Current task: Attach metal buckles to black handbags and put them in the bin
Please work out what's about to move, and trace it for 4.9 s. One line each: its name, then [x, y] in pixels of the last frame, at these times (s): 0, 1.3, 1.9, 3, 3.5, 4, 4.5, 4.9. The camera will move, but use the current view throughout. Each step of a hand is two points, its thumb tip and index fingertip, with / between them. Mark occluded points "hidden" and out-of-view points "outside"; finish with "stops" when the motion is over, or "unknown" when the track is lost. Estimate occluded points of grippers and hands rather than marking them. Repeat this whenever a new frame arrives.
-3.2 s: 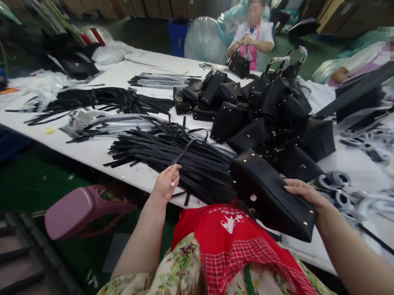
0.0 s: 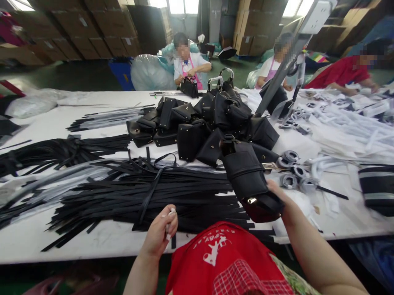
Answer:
black handbag with gold clasp: [249, 180] [217, 194] hidden [242, 202] [243, 210] stops
white protective film scraps: [170, 221] [167, 238] hidden [208, 200] [219, 215] [217, 213] stops
left hand: [177, 212]/[174, 213] [173, 238]/[173, 230] [199, 209]/[201, 211] [214, 200]/[217, 198] [231, 220]/[231, 224] [230, 224]/[228, 227] [224, 217]/[225, 216] [230, 224]/[230, 228]
right hand: [255, 183]/[251, 185] [208, 200]/[208, 202] unknown

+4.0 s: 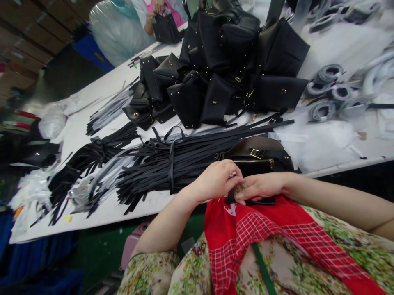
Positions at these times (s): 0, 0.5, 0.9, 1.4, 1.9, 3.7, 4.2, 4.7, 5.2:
black handbag with gold clasp: [257, 162] [258, 163] [258, 163] [260, 162] [257, 163] hidden hidden [269, 160] [262, 166]
left hand: [241, 179]/[240, 182] [234, 175]/[235, 173] [241, 179]/[243, 182] [239, 187]/[237, 190] [237, 179]/[235, 184] unknown
right hand: [237, 197]/[244, 206] [240, 196]/[244, 205] [241, 192]/[245, 203] [242, 184]/[245, 203] [243, 193]/[241, 203] unknown

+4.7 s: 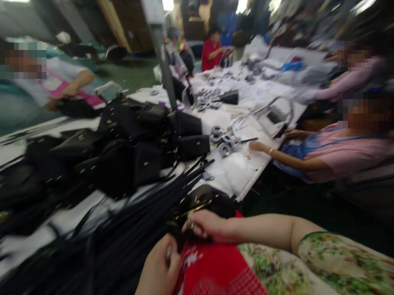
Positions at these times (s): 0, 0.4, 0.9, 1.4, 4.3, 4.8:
black handbag with gold clasp: [203, 209] [198, 220] [200, 220] [190, 219] hidden hidden
white protective film scraps: hidden [167, 254] [140, 278] outside hidden hidden
right hand: [189, 224]/[186, 239] [190, 226]/[186, 242] [196, 199]/[201, 197] [192, 206]/[190, 204] unknown

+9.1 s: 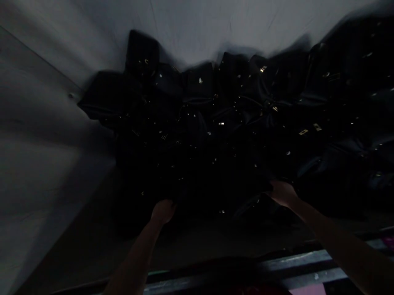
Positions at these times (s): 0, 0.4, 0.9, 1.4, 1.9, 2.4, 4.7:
black handbag with gold studs: [177, 188] [153, 211] [158, 214] [167, 212] [164, 213] [169, 211] hidden
black handbag with gold studs: [246, 188] hidden hidden hidden hidden [222, 188] hidden
left hand: [176, 205]/[172, 209] [153, 225]/[152, 231] [154, 236]/[156, 229] [162, 232]/[164, 227] [160, 233]/[162, 229] [167, 225]/[168, 227] unknown
right hand: [266, 190]/[268, 189] [246, 187]/[246, 183] [237, 171]/[237, 168] [233, 169]/[234, 167] [242, 172]/[243, 169] [236, 180]/[236, 175] unknown

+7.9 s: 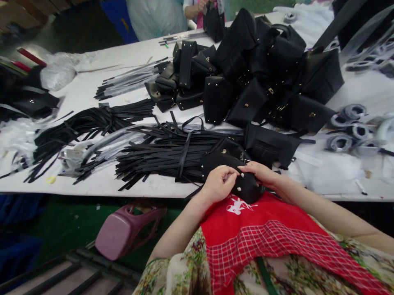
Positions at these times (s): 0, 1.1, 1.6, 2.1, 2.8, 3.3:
left hand: [235, 176]/[239, 178] [240, 178]/[238, 175] [238, 176]/[238, 178] [241, 188]/[239, 184] [243, 190]/[244, 189] [214, 172]/[212, 175]
right hand: [238, 167]/[247, 176] [241, 169]/[248, 179] [241, 167]/[247, 177] [242, 165]/[249, 176] [241, 166]/[248, 176] [253, 162]/[254, 171]

